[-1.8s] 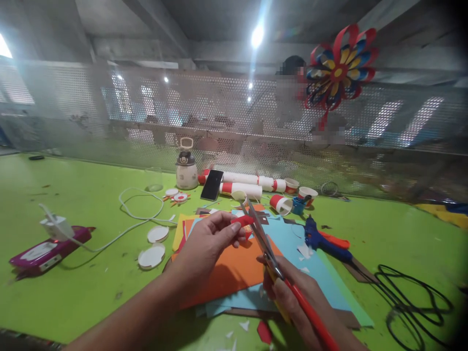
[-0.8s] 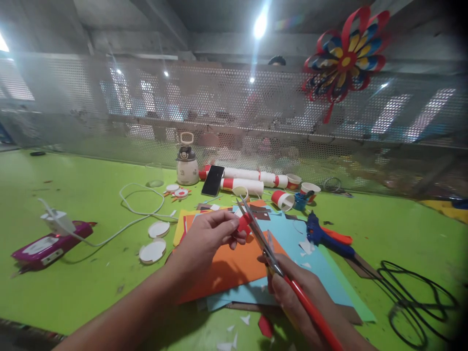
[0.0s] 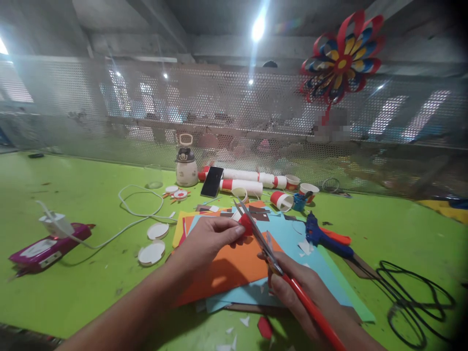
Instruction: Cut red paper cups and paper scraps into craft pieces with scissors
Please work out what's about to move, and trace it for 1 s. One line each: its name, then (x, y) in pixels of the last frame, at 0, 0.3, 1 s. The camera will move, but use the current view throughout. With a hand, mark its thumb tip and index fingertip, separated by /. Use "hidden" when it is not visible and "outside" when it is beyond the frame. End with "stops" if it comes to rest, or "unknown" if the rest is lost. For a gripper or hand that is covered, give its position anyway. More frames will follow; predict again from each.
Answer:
scissors with red and yellow handles: (272, 261) (275, 254) (298, 246)
small red paper cup piece: (246, 225) (243, 224) (277, 281)
left hand: (248, 228)/(250, 240) (244, 221)/(246, 231) (281, 279)/(275, 286)
right hand: (267, 272)/(261, 276) (273, 268)/(262, 262) (281, 263)/(275, 243)

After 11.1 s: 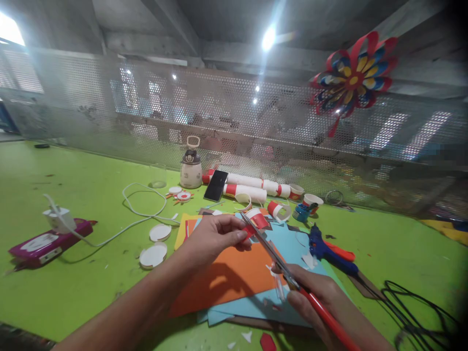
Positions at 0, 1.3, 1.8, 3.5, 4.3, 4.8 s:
scissors with red and yellow handles: (288, 277) (285, 246) (281, 242) hidden hidden (293, 258)
small red paper cup piece: (248, 235) (272, 278) (270, 272) (229, 215) (236, 215) (254, 251)
left hand: (250, 235)/(249, 236) (277, 280)/(271, 266) (271, 278)/(271, 266) (230, 207)/(227, 215) (236, 212)/(236, 218) (277, 285)/(284, 288)
right hand: (282, 291)/(271, 284) (273, 264)/(267, 248) (274, 263)/(266, 246) unknown

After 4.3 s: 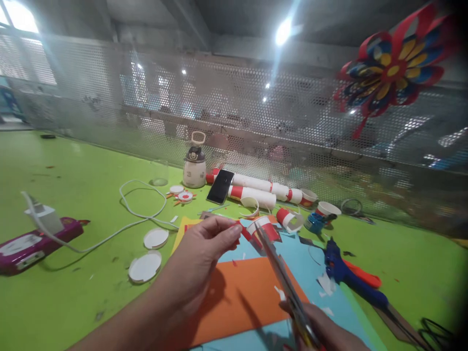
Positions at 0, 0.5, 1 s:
small red paper cup piece: (244, 233) (267, 289) outside
left hand: (244, 230)/(243, 237) (301, 350)/outside outside

